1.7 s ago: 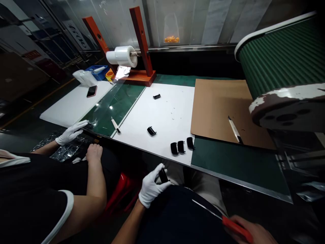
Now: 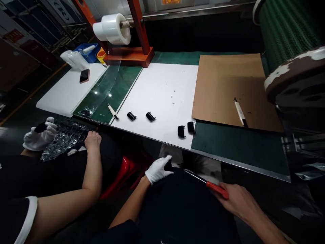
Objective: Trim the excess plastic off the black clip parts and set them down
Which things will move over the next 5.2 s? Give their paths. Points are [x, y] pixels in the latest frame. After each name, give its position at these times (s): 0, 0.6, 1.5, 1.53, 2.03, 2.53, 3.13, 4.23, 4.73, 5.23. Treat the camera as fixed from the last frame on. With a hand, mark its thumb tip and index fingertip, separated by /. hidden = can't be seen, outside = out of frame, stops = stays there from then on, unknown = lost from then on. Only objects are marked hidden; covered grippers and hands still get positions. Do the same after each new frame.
red-handled metal tool: hidden [197, 179] [196, 178] [196, 177] [213, 184] [210, 187] [212, 188] [197, 182] [198, 189] [205, 183]
black plastic clip: [168, 165] [168, 166] [168, 166] [168, 166] [148, 145] [142, 127] [140, 124] stops
black plastic clip: [181, 131] [181, 131] [181, 131] [181, 131] [181, 131] [181, 131] [181, 130] [169, 171] [170, 172] [163, 167]
left hand: [173, 171]/[172, 157] [172, 168]/[172, 160] [172, 169]/[171, 159] [172, 169]/[171, 159] [155, 146]/[144, 133] [153, 130]/[146, 117] [183, 139]/[185, 118] [173, 175]/[173, 163] [174, 179]/[175, 163] [167, 174]/[166, 157]

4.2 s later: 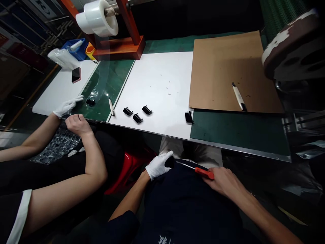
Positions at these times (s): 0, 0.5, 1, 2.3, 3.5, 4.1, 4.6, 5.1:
red-handled metal tool: [198, 170] [199, 176] [206, 170] [193, 168] [215, 171] [218, 170] [199, 168] [196, 163]
black plastic clip: [170, 162] [171, 163] [164, 159] [165, 160] [134, 98] stops
black plastic clip: [189, 118] [189, 118] [189, 118] [189, 118] hidden [176, 139] [171, 157] [169, 157]
left hand: [174, 166]/[174, 154] [175, 169]/[175, 154] [168, 165]/[166, 149] [169, 166]/[167, 148] unknown
right hand: [204, 176]/[211, 181] [208, 182]/[213, 186] [209, 175]/[216, 181] [202, 175]/[205, 176] [213, 175]/[213, 178] [217, 174]/[219, 180] [205, 174]/[211, 176] [200, 169]/[207, 173]

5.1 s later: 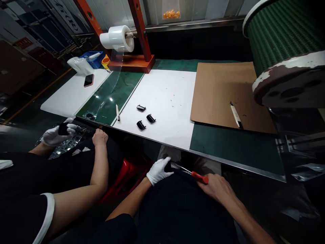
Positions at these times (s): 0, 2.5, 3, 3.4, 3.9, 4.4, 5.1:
black plastic clip: [168, 167] hidden hidden [137, 112] stops
black plastic clip: hidden hidden hidden hidden [222, 177] [219, 163] [218, 174]
black plastic clip: hidden hidden hidden hidden [233, 184] [250, 165] [260, 179]

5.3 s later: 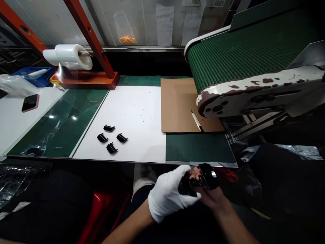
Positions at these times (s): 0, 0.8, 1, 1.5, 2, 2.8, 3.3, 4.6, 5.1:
black plastic clip: [186, 185] [183, 182] [182, 180] [168, 164] [163, 146] stops
black plastic clip: [208, 176] [194, 173] [200, 174] [214, 178] [202, 171] [193, 179] [193, 196] [151, 150] [157, 150]
left hand: [197, 193]/[195, 171] [195, 193]/[183, 163] [192, 189]/[189, 170] [178, 170]/[174, 160] unknown
right hand: [199, 178]/[195, 181] [187, 177]/[177, 182] [194, 177]/[190, 178] [208, 182]/[203, 180] [210, 174]/[205, 177] [211, 174]/[199, 171] [200, 191]/[193, 190] [287, 179]/[299, 184] [267, 183]/[264, 183]

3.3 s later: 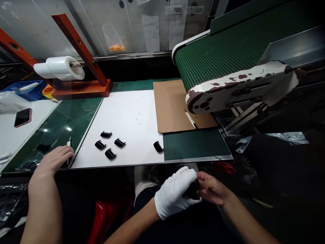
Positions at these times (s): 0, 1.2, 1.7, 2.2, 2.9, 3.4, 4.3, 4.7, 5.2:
black plastic clip: [192, 189] [149, 151] [155, 151] [154, 149] [163, 161] [183, 177] [196, 193] [198, 190] [196, 186]
white utility knife: [191, 119] [191, 119] [191, 119] [191, 119] [190, 144] [210, 171] [203, 176] [201, 171] [200, 171]
left hand: [201, 200]/[198, 175] [155, 153]/[151, 143] [162, 151]/[158, 140] [156, 155]/[159, 140] [174, 176]/[159, 145] [200, 202]/[177, 151] [214, 211]/[193, 157] [214, 203]/[194, 158] [212, 200]/[191, 156]
right hand: [197, 184]/[192, 185] [277, 164]/[290, 168] [261, 171]/[259, 171] [233, 158]/[227, 157] [190, 146]/[185, 148] [217, 186]/[198, 166] [202, 231]/[208, 183] [204, 224]/[208, 185] [202, 217]/[209, 185]

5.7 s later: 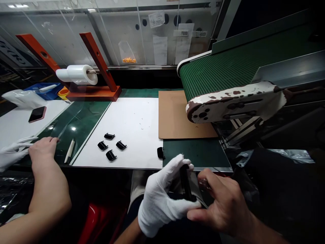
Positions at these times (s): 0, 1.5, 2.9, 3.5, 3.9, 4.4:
black plastic clip: [160, 153] hidden [188, 185] [185, 184] [185, 183] [181, 182]
black plastic clip: [185, 182] hidden [151, 155] stops
white utility knife: [203, 183] [205, 184] [194, 174] [194, 179] [195, 190] [206, 183]
left hand: [202, 208]/[182, 156] [168, 145]/[167, 140] [202, 207]/[190, 159] [200, 205]/[187, 162] [199, 202]/[186, 162] [196, 207]/[180, 159]
right hand: [193, 219]/[201, 191] [204, 183]/[203, 195] [188, 219]/[195, 186] [188, 210]/[192, 186] [189, 207]/[195, 193] [213, 180]/[195, 184]

